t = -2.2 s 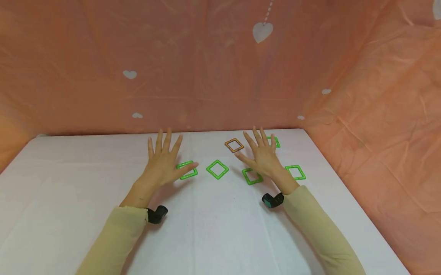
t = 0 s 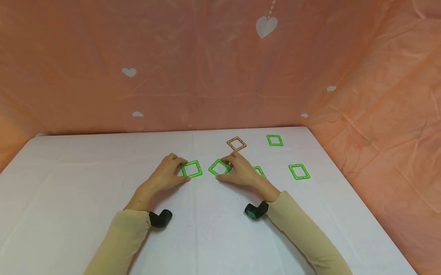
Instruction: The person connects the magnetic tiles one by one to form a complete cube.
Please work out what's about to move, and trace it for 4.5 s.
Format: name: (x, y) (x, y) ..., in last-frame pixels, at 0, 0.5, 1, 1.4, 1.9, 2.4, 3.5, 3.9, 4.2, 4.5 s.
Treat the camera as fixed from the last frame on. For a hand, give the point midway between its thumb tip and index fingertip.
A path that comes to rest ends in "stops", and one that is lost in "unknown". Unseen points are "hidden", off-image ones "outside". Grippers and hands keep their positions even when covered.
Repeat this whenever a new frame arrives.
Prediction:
green square magnetic tile: (192, 170) (199, 170) (205, 170) (209, 169) (210, 168) (211, 168) (215, 171) stops
green square magnetic tile: (220, 168) (221, 161) (222, 160) (223, 161) (222, 163) (225, 162) (225, 158) (221, 157) (218, 156) (216, 156)
left hand: (185, 170) (192, 170) (198, 170) (202, 170) (203, 169) (204, 169) (204, 172) (205, 169) (205, 163) (205, 162)
right hand: (217, 169) (218, 163) (219, 158) (218, 160) (218, 161) (222, 159) (224, 156) (222, 154) (219, 154) (217, 153)

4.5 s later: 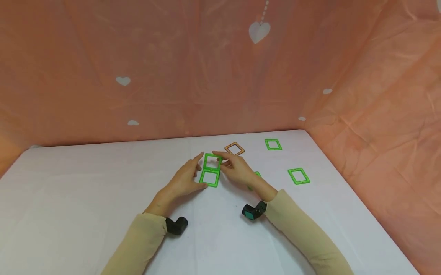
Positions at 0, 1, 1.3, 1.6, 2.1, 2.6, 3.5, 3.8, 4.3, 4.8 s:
orange and blue square magnetic tile: (234, 149) (234, 149) (234, 149) (234, 149) (234, 149) (234, 149) (235, 153) (234, 154) (230, 158) (226, 164)
right hand: (214, 159) (211, 157) (214, 155) (221, 150) (228, 149) (231, 149) (232, 155) (231, 155) (227, 160) (223, 165)

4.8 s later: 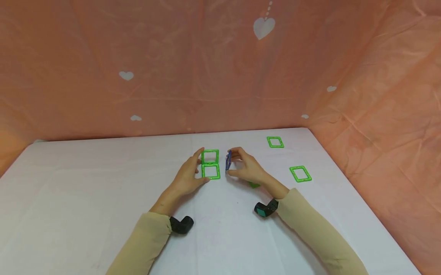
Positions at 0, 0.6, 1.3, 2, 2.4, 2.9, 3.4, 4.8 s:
orange and blue square magnetic tile: (228, 160) (225, 166) (222, 166) (220, 164) (220, 164) (220, 164) (219, 163) (217, 159)
right hand: (225, 162) (222, 167) (219, 166) (215, 163) (216, 160) stops

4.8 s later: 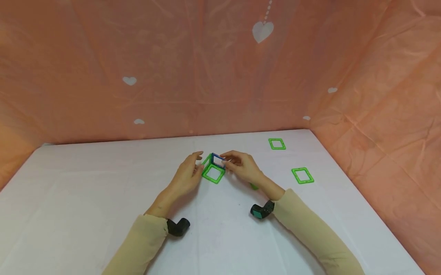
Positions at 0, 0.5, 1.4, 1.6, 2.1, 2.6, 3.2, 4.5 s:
green square magnetic tile: (256, 183) (256, 183) (256, 183) (256, 183) (256, 183) (256, 183) (257, 180) (244, 170)
right hand: (219, 160) (217, 160) (214, 162) (215, 162) (227, 164) (237, 170) (244, 179) (237, 169)

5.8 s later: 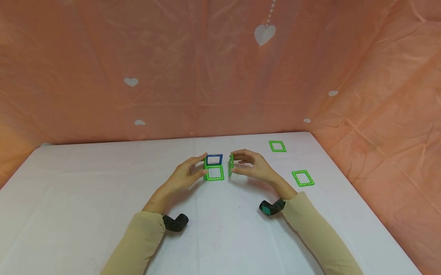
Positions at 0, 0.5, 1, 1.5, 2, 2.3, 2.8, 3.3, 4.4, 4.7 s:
green square magnetic tile: (231, 166) (228, 166) (226, 166) (224, 166) (224, 167) (225, 166) (224, 168) (224, 166) (222, 162) (222, 161)

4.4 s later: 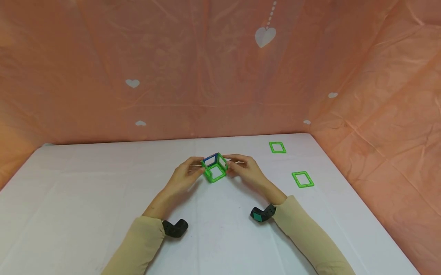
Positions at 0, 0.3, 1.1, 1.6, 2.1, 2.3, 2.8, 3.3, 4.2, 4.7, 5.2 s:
green square magnetic tile: (207, 173) (208, 173) (213, 176) (213, 176) (214, 176) (214, 176) (214, 175) stops
green square magnetic tile: (223, 163) (222, 162) (219, 160) (218, 160) (216, 160) stops
right hand: (223, 160) (223, 161) (221, 163) (220, 163) (219, 162) (219, 162) (219, 161) (218, 160) (222, 157) (242, 149) (256, 145)

